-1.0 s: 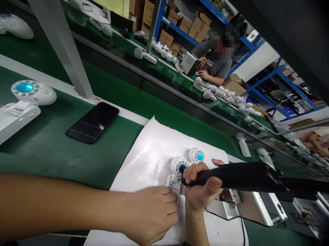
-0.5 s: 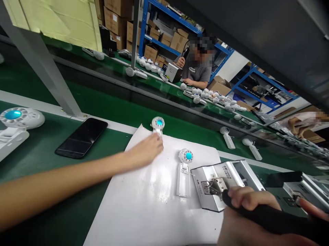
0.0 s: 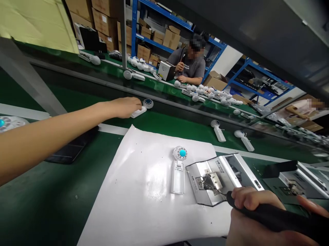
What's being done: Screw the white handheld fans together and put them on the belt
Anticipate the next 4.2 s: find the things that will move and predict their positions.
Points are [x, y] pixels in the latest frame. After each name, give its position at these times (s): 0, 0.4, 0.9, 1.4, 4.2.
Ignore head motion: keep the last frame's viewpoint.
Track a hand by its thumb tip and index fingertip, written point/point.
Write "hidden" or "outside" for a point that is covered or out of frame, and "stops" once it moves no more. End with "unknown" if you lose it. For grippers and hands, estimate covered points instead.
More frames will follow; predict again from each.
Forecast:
black electric screwdriver: [280, 219] [252, 191] [225, 183] [217, 171] [238, 190]
white handheld fan: [142, 108] [112, 105] stops
white handheld fan: [179, 169] [177, 170] [172, 183] [173, 183] outside
white handheld fan: [218, 131] [218, 131] [218, 131] [218, 131] [166, 185]
left hand: [152, 115]/[150, 114] [173, 205]/[175, 202] [161, 233]/[167, 220] [167, 231]/[165, 219] [166, 234]/[168, 227]
right hand: outside/[299, 198] [239, 189]/[244, 172] [228, 193]/[214, 166] [203, 175]/[200, 163] [274, 210]/[243, 182]

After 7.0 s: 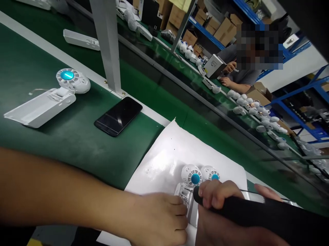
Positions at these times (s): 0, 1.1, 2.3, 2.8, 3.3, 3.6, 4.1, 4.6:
black electric screwdriver: [260, 215] outside [280, 217] outside outside outside outside [304, 236]
white handheld fan: [210, 178] [210, 178] [210, 178] [210, 178] [210, 178] [208, 204] [204, 206] [202, 202]
white handheld fan: [187, 189] [187, 191] [187, 188] [200, 122] [206, 112] stops
left hand: outside/[174, 238] outside/[173, 239] outside/[175, 236] [183, 141]/[181, 142] unknown
right hand: outside/[258, 187] outside [255, 211]/[242, 188] outside outside unknown

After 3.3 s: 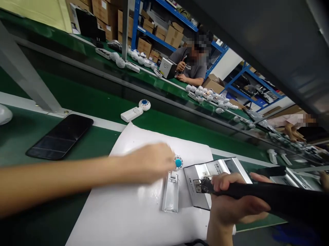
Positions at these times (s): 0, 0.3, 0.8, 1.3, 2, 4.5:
black electric screwdriver: [267, 196] [246, 204] [224, 188] [214, 178] [230, 204] [222, 190]
white handheld fan: [172, 183] [170, 187] [167, 190] [166, 188] [161, 181] [167, 185]
right hand: [286, 215]/[257, 177] outside/[241, 178] [244, 217]/[211, 172] [212, 190]/[198, 167] [264, 237]/[228, 185] [248, 213]/[215, 181]

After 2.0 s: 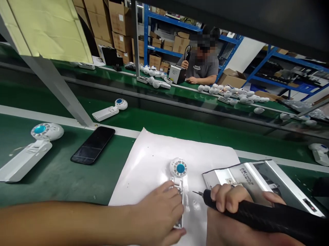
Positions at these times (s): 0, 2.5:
black electric screwdriver: [265, 219] [245, 197]
white handheld fan: [178, 186] [184, 191]
left hand: [186, 229]/[177, 213] outside/[182, 243]
right hand: outside/[260, 194] [286, 231]/[236, 186]

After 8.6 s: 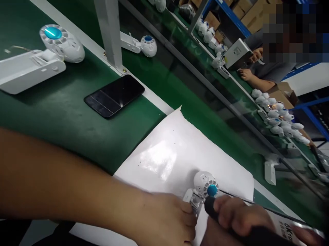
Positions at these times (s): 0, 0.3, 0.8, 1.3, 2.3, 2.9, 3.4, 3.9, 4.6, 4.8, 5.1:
white handheld fan: [199, 195] [197, 190] [199, 198] [200, 199] [200, 198] [240, 202] [230, 128] [190, 79] stops
white handheld fan: [270, 169] [270, 169] [270, 169] [270, 169] [270, 169] [270, 169] [270, 169] [216, 117] [190, 175] [194, 180] [195, 183]
left hand: outside/[177, 244] outside outside/[176, 245] outside/[177, 245] outside/[179, 245] [201, 209]/[199, 203] [188, 131]/[186, 131] [216, 131]/[222, 130] [191, 220]/[190, 220] [182, 229]/[182, 227] [178, 231]/[181, 229]

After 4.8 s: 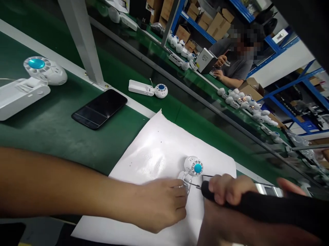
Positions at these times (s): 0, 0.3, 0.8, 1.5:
black electric screwdriver: [265, 207] [252, 186] [247, 170] outside
left hand: [175, 214]/[174, 212] [171, 217]/[174, 214] [172, 218]/[174, 215] [178, 221]/[177, 213]
right hand: outside/[271, 181] [286, 207]/[251, 163] [224, 173]/[221, 158] outside

